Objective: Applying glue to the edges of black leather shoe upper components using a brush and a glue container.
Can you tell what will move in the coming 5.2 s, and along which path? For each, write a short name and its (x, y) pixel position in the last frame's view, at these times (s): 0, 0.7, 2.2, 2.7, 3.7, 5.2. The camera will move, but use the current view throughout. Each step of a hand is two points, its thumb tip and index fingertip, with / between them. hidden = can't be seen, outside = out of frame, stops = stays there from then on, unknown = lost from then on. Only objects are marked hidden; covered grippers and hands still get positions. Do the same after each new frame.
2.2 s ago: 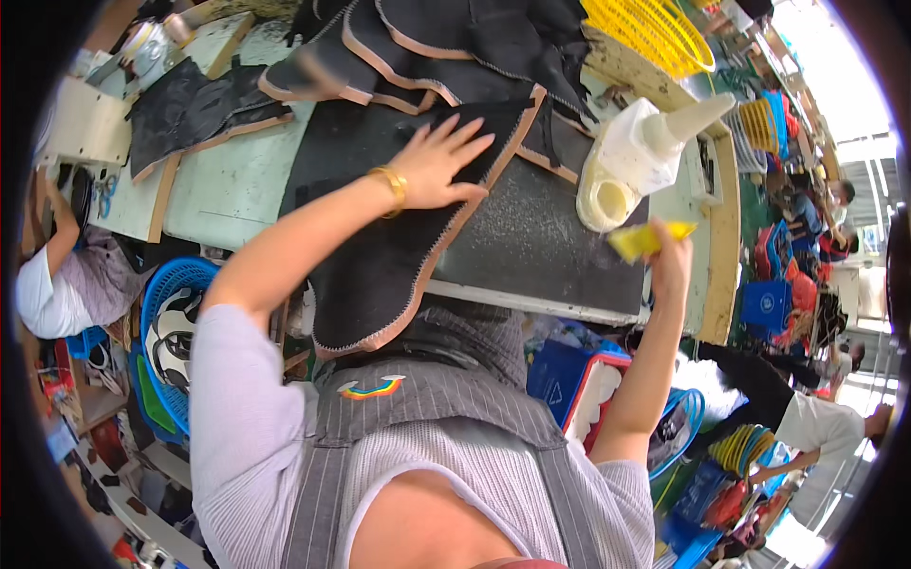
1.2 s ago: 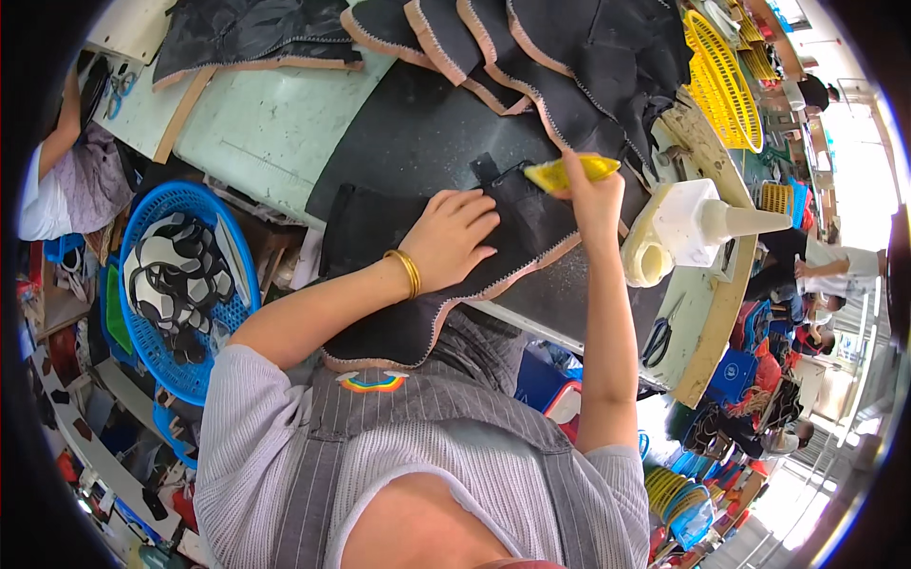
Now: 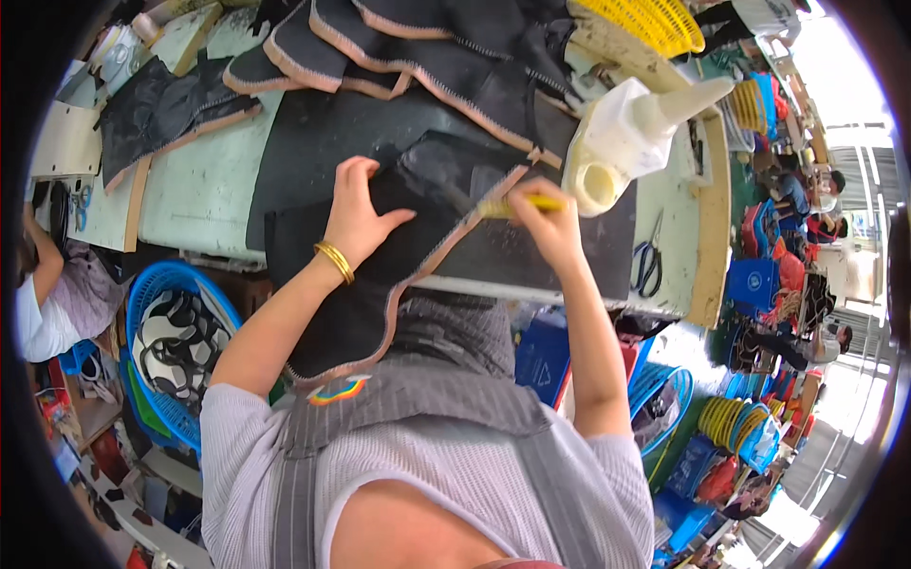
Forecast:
yellow glue brush: (515, 206) (445, 172) (457, 123) (459, 136) (644, 216) (411, 210)
black leather shoe upper with tan trim: (391, 242) (386, 243) (406, 182) (411, 175) outside (387, 141)
left hand: (406, 208)/(383, 166) (394, 152)/(393, 159) (397, 84)/(393, 85) (392, 91)/(394, 93) unknown
right hand: (515, 195)/(515, 195) (431, 164)/(437, 165) (450, 119)/(455, 120) (449, 129)/(452, 132) (660, 201)/(656, 204) (397, 216)/(404, 213)

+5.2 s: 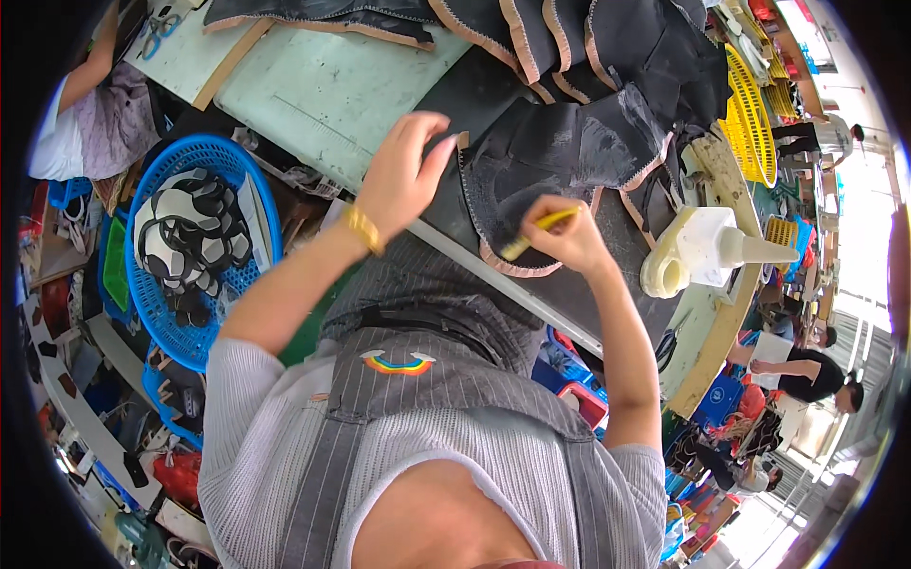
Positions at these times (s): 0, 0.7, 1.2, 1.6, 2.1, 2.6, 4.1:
yellow glue brush: (541, 228) (688, 296) (553, 142) (518, 144) (508, 186) (687, 261) (673, 269)
black leather shoe upper with tan trim: (562, 164) (519, 183) (552, 199) (562, 208) (554, 196) (330, 19) (350, 15)
black leather shoe upper with tan trim: hidden hidden (654, 49) (654, 49) (654, 49) (654, 49) (517, 252)
left hand: (454, 149)/(445, 125) (462, 152)/(457, 146) (463, 209)/(465, 188) (468, 215)/(448, 201) (470, 214)/(457, 195) outside (529, 280)/(547, 241)
right hand: (527, 227)/(531, 226) (695, 283)/(686, 281) (551, 128)/(547, 126) (502, 136)/(497, 137) (503, 184)/(503, 182) (693, 254)/(688, 251) (687, 261)/(677, 252)

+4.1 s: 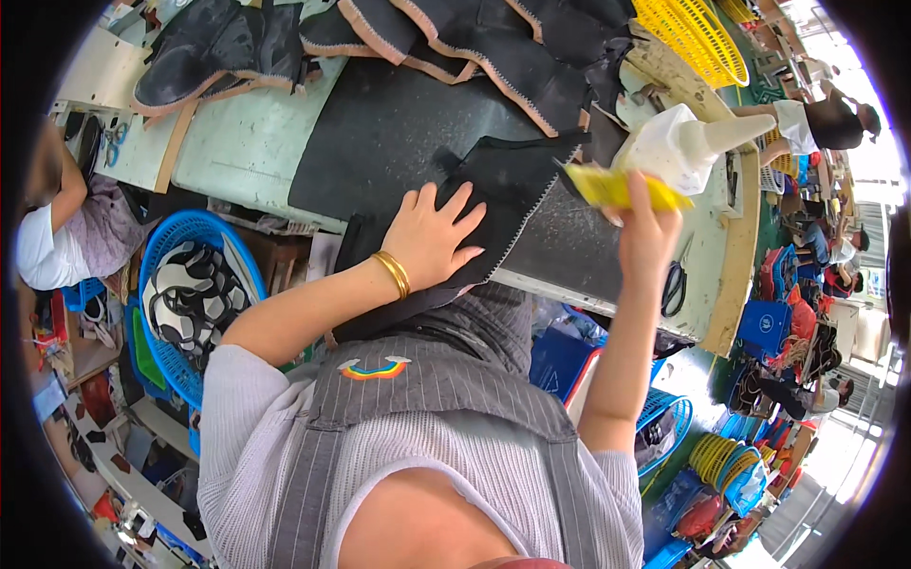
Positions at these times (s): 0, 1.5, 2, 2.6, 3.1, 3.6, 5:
yellow glue brush: (623, 189) (549, 138) (514, 152) (524, 187) (555, 225) (488, 296) (510, 223)
black leather shoe upper with tan trim: (455, 228) (467, 235) (469, 237) (464, 246) (467, 243) (462, 243) (467, 141)
left hand: (474, 251)/(480, 207) (475, 171)/(462, 150) (474, 167)/(461, 149) (467, 188)/(459, 164) (466, 189)/(453, 169) (466, 177)/(449, 161) (419, 252)/(421, 229)
right hand: (634, 174)/(624, 170) (540, 129)/(539, 126) (506, 147)/(509, 140) (513, 184)/(520, 183) (549, 207)/(549, 212) (478, 297)/(477, 287) (515, 202)/(519, 208)

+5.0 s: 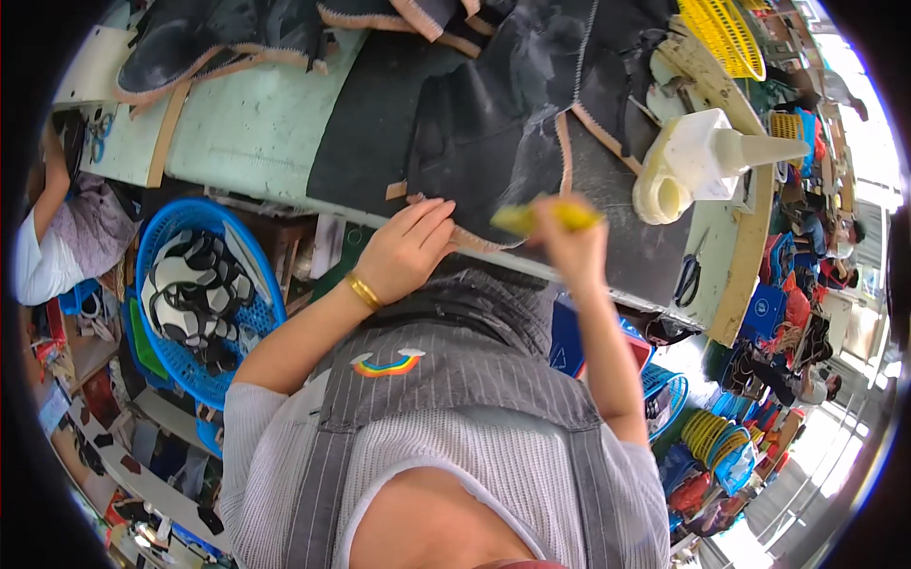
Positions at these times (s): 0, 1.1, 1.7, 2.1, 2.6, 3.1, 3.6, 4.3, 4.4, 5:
yellow glue brush: (544, 218) (502, 82) (459, 99) (483, 202) (534, 225) (590, 197) (515, 162) (651, 189) (648, 204) (647, 208)
black leather shoe upper with tan trim: (498, 128) (518, 130) (530, 133) (519, 137) (513, 127) (511, 135) (471, 140) (258, 66) (184, 2) outside
left hand: (447, 247)/(450, 224) (416, 142)/(414, 140) (418, 156)/(420, 150) (438, 125)/(440, 113) (431, 107)/(436, 93) (439, 136)/(440, 116) (391, 137)/(390, 111) outside unknown
right hand: (550, 197)/(552, 202) (494, 63)/(495, 74) (441, 89)/(445, 92) (467, 210)/(471, 202) (529, 233)/(526, 223) (586, 189)/(582, 188) (523, 139)/(516, 130) (664, 180)/(655, 169) (656, 198)/(648, 187) (651, 201)/(645, 193)

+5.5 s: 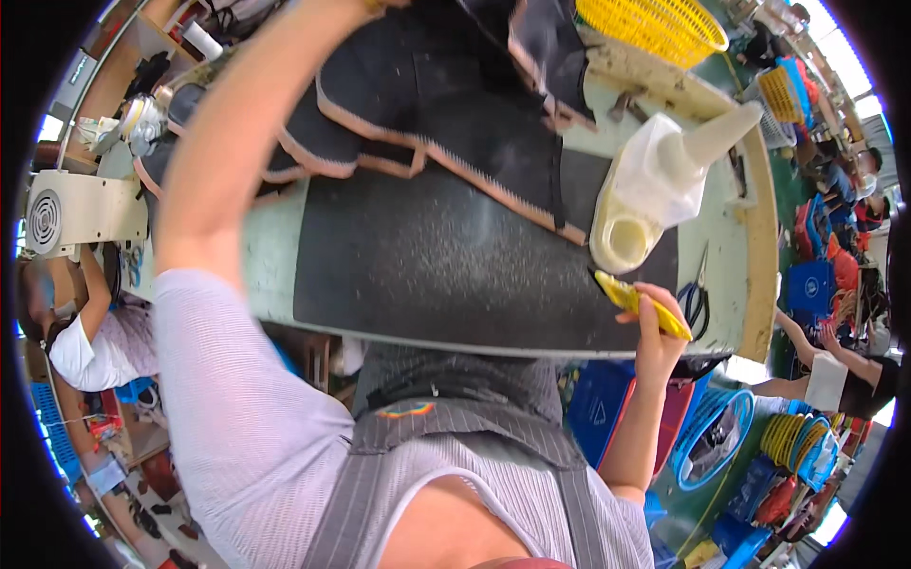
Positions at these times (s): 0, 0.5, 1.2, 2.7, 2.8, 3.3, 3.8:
yellow glue brush: (641, 304) (551, 348) (626, 345) (495, 184) (498, 205) (458, 206) (494, 259)
black leather shoe upper with tan trim: (477, 28) (397, 246) (408, 252) (392, 306) stops
left hand: outside (411, 363)/(400, 327) (385, 326)/(379, 324) (445, 255)/(433, 231) (444, 257)/(428, 239) (424, 246)/(406, 226) (427, 249)/(407, 231)
right hand: (644, 298)/(639, 287) (525, 348)/(529, 302) (596, 319)/(600, 301) (480, 168)/(485, 178) (480, 184)/(488, 196) (439, 205)/(451, 207) (475, 258)/(489, 256)

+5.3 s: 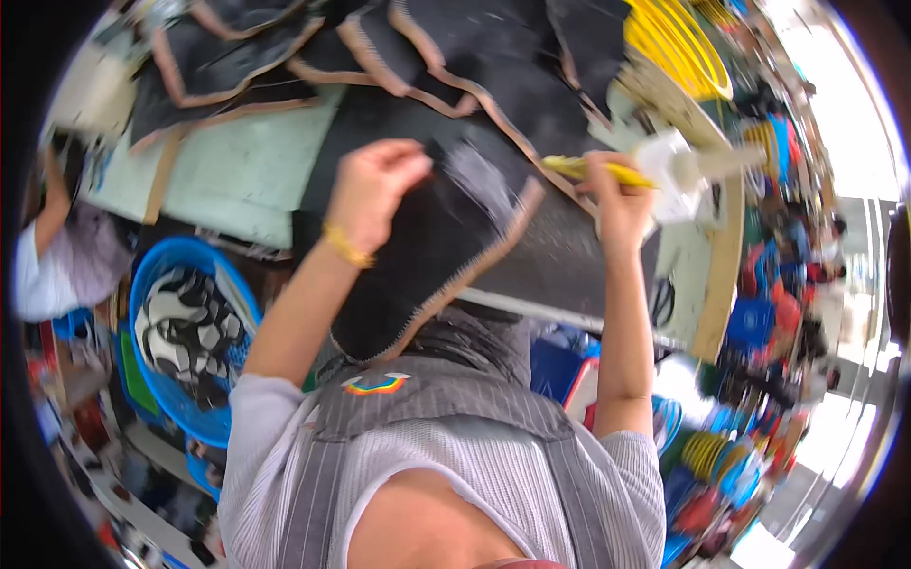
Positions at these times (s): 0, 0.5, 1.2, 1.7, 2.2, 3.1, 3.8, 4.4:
yellow glue brush: (598, 172) (661, 241) (455, 137) (500, 198) (657, 227) (431, 243) (661, 234) (468, 176)
black leather shoe upper with tan trim: (420, 242) (446, 174) (411, 166) (430, 171) (486, 163) (462, 180) (465, 178) (477, 200)
left hand: (425, 162)/(424, 149) (495, 60)/(473, 22) (434, 251)/(427, 229) (430, 246)/(429, 235) (436, 200)/(421, 174) (395, 185)/(397, 173) (412, 147)/(398, 146) (408, 243)/(419, 234)
right hand: (594, 160)/(592, 159) (668, 223)/(664, 222) (440, 137)/(449, 142) (488, 197)/(495, 200) (665, 210)/(659, 212) (423, 248)/(427, 242) (662, 225)/(656, 225) (457, 160)/(457, 171)

